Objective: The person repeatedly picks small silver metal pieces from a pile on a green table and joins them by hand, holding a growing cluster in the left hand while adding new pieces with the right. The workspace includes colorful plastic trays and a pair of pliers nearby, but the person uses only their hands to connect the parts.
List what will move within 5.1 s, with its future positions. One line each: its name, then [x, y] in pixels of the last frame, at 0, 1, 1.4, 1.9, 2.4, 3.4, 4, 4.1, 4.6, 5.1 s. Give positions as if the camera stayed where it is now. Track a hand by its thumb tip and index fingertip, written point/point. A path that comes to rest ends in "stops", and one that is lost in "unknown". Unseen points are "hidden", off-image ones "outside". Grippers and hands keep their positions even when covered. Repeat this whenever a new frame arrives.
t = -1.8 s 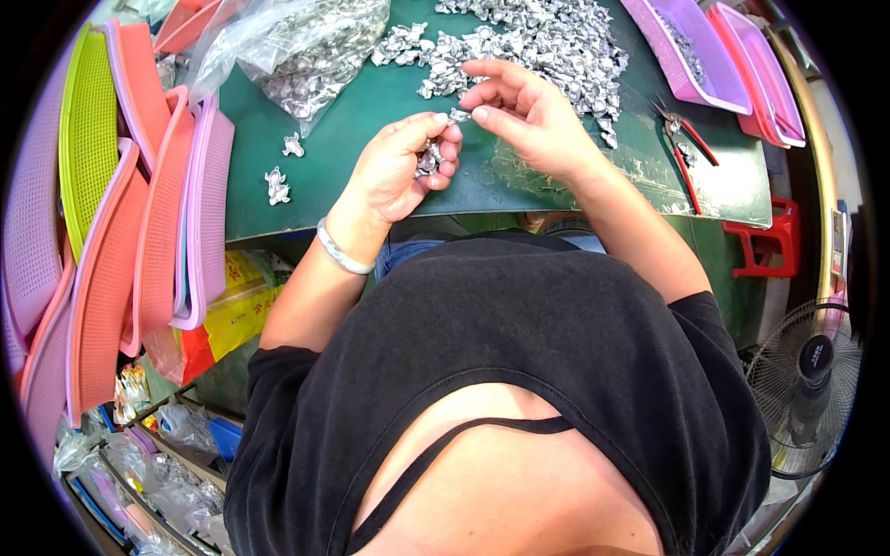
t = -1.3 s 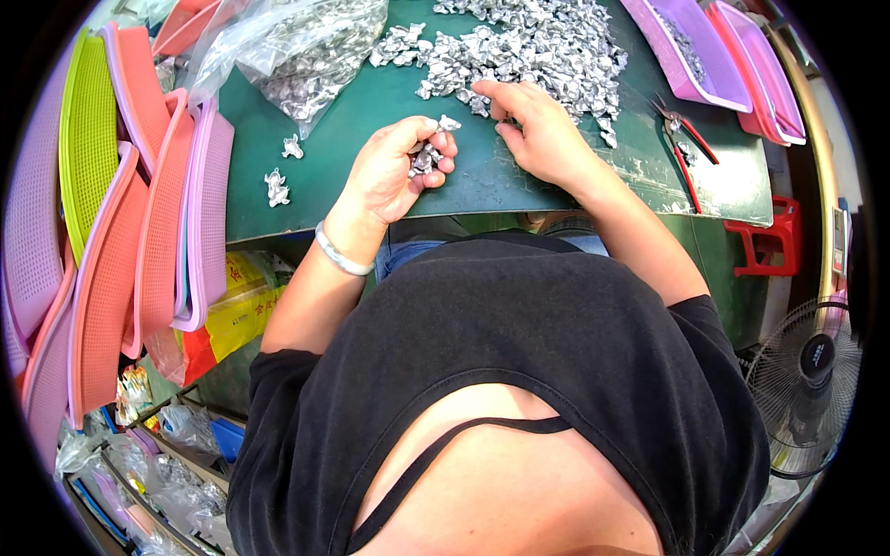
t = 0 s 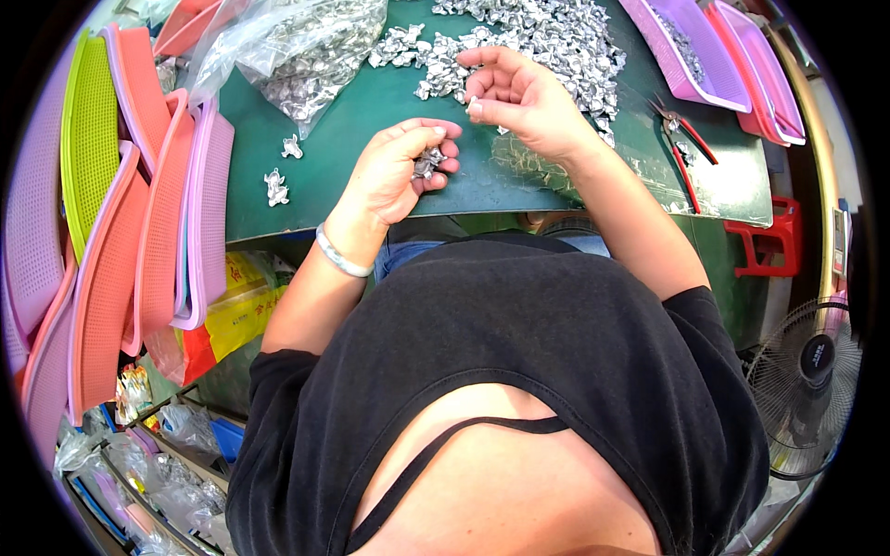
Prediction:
bunch of silver metal pieces: [427, 163] [436, 155] [433, 157] [433, 160] [435, 158] [430, 155] [459, 169] stops
small silver metal piece: [470, 101] [471, 118] [466, 121] [467, 121] [470, 124] [452, 128] hidden hidden hidden hidden
small silver metal piece: hidden hidden hidden hidden hidden [506, 129] [495, 117] [491, 117] [488, 119] [487, 125]
left hand: [437, 128]/[453, 130] [446, 113]/[457, 133] [443, 116]/[451, 134] [444, 121]/[453, 136] [445, 121]/[453, 130] [433, 115]/[435, 132] [480, 136]/[485, 138] [486, 137]/[490, 139] [490, 135]/[492, 138] [479, 133]/[488, 143]
right hand: [474, 105]/[458, 63] [485, 126]/[498, 35] [484, 126]/[490, 45] [484, 127]/[490, 48] [487, 129]/[489, 53] [514, 133]/[486, 99] [503, 112]/[495, 78] [499, 110]/[493, 79] [499, 114]/[492, 81] [500, 128]/[484, 83]

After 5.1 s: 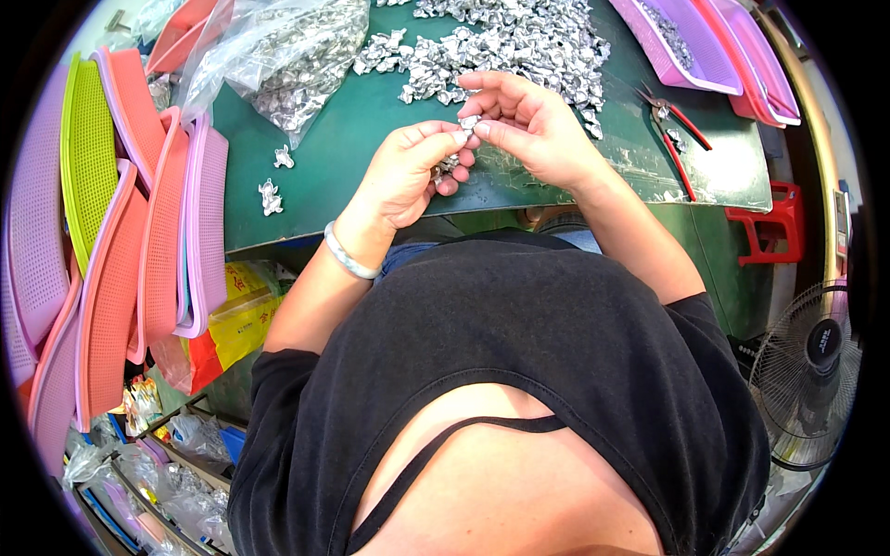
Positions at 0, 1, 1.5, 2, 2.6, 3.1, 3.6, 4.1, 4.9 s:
bunch of silver metal pieces: [444, 167] [437, 161] [393, 129] hidden hidden hidden hidden hidden hidden
small silver metal piece: [469, 124] [467, 123] [416, 95] hidden hidden hidden hidden hidden hidden
left hand: [461, 132]/[472, 141] [446, 125]/[456, 133] [396, 94]/[404, 99] [257, 1]/[251, 4] outside [446, 57]/[452, 54] [455, 52]/[464, 65] [442, 52]/[457, 68] [447, 66]/[455, 69]
right hand: [482, 126]/[463, 83] [480, 133]/[465, 79] [496, 124]/[486, 78] [525, 118]/[519, 82] [504, 48]/[496, 14] [502, 45]/[486, 10] [491, 52]/[476, 9] [495, 70]/[472, 36] [486, 53]/[471, 21]

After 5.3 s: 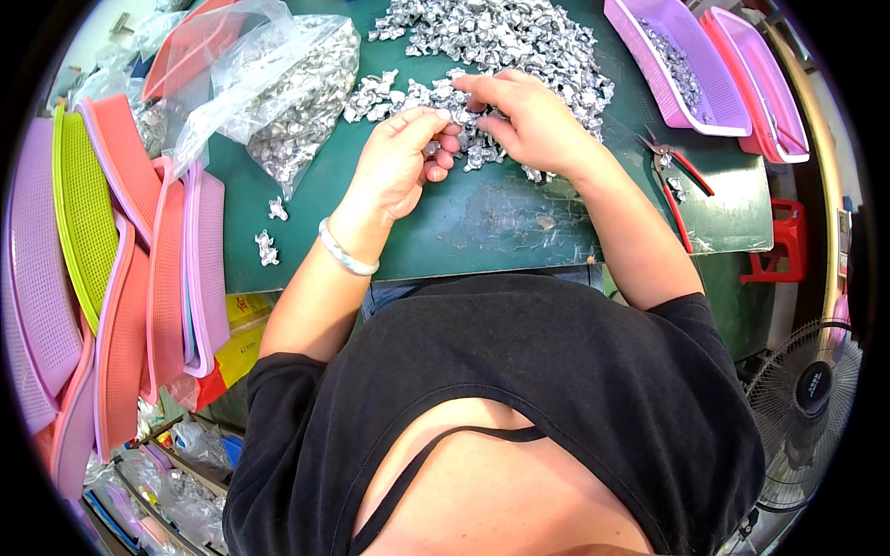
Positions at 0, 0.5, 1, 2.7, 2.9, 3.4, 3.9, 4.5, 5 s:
left hand: [443, 114]/[451, 129] [434, 113]/[445, 129] [423, 116]/[431, 126] [445, 120]/[454, 124] [447, 118]/[454, 124] [435, 123]/[443, 128] [419, 124]/[426, 122] [435, 123]/[450, 133] [428, 121]/[443, 132]

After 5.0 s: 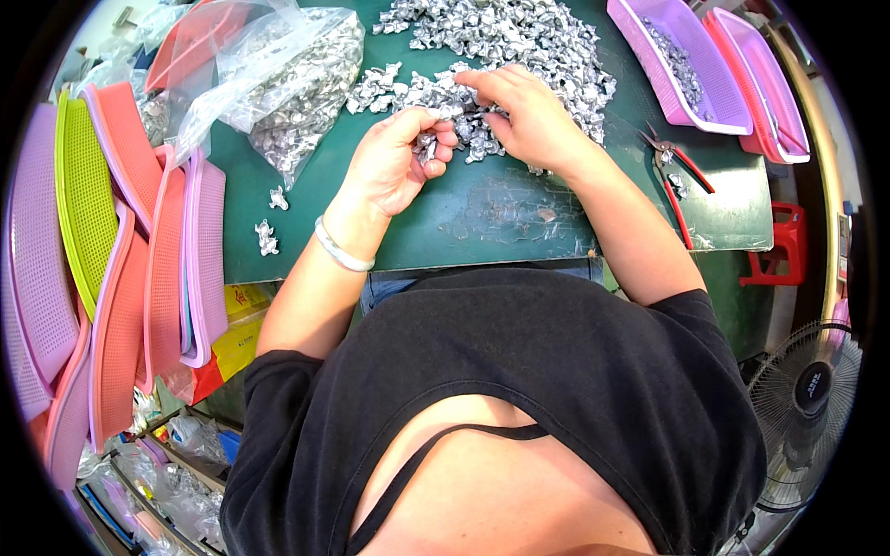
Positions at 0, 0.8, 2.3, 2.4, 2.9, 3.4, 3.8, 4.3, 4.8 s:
bunch of silver metal pieces: [424, 146] [444, 148] [431, 145] [428, 144] [425, 138] [437, 148] [447, 152] [439, 149] [437, 147]
small silver metal piece: hidden [477, 105] [449, 106] [443, 104] hidden hidden hidden hidden hidden
left hand: [431, 112]/[445, 123] [453, 113]/[462, 119] [445, 108]/[450, 116] [439, 106]/[448, 116] [426, 104]/[441, 113] [440, 115]/[448, 120] [455, 113]/[471, 123] [443, 111]/[461, 121] [447, 110]/[451, 116]
right hand: [495, 110]/[463, 79] [488, 105]/[472, 50] [486, 112]/[466, 66] [485, 114]/[466, 66] [486, 117]/[464, 66] [484, 106]/[475, 49] [485, 109]/[472, 56] stops

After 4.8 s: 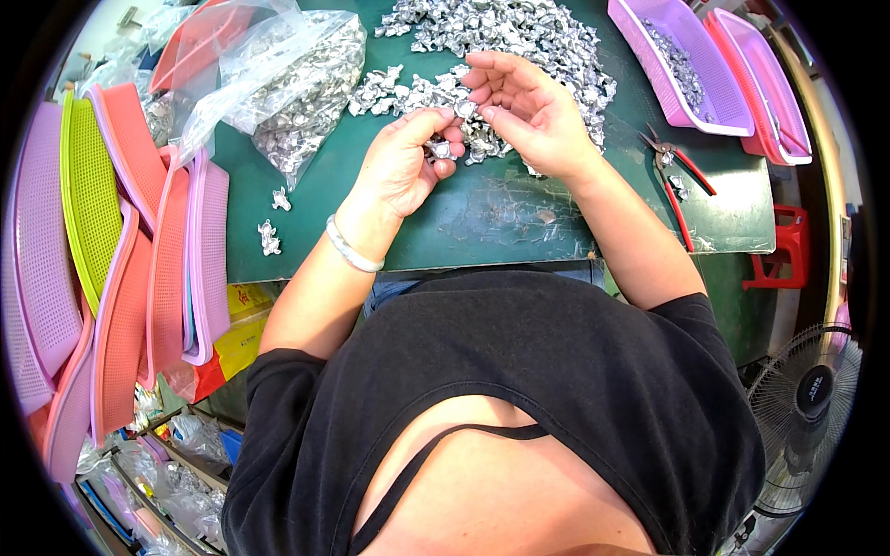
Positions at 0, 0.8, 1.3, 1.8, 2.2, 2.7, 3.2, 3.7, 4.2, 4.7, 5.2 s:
bunch of silver metal pieces: [437, 149] [426, 140] [430, 152] [451, 155] [454, 157] [439, 151] [424, 144] [444, 150] [444, 152] [437, 150] [422, 146]
small silver metal piece: hidden hidden hidden hidden hidden hidden [471, 106] [465, 110] [469, 110] [458, 109] [431, 124]
left hand: [447, 112]/[451, 118] [412, 114]/[428, 110] [435, 120]/[444, 119] [465, 120]/[470, 119] [468, 120]/[475, 124] [447, 112]/[460, 123] [418, 114]/[427, 121] [452, 112]/[462, 118] [455, 112]/[463, 122] [442, 112]/[455, 123] [418, 121]/[426, 116]
right hand: [489, 111]/[470, 62] [496, 122]/[470, 91] [486, 98]/[467, 65] [478, 94]/[470, 64] [484, 100]/[469, 75] [485, 129]/[463, 102] [479, 108]/[466, 72] [475, 102]/[465, 76] [479, 99]/[465, 84] [484, 137]/[464, 103] [476, 128]/[458, 106]

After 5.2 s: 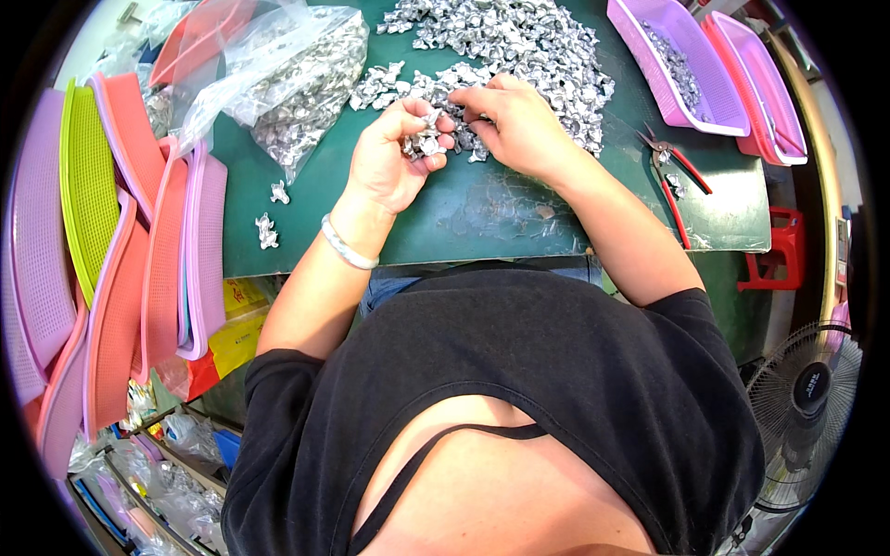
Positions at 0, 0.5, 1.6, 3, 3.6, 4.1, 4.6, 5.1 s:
bunch of silver metal pieces: [423, 140] [416, 151] [423, 155] [424, 154] [428, 154] [436, 155] stops
left hand: [419, 115]/[427, 110] [425, 119]/[426, 115] [430, 116]/[440, 130] [432, 124]/[436, 120] [434, 123]/[441, 120] [444, 119]/[453, 126] [441, 121]/[444, 119] [437, 117]/[449, 113]
right hand: [477, 124]/[459, 102] [476, 126]/[449, 101] [482, 113]/[455, 84] [479, 126]/[455, 96] [474, 116]/[457, 83] [478, 115]/[456, 84] [473, 118]/[454, 81] [474, 118]/[457, 71]

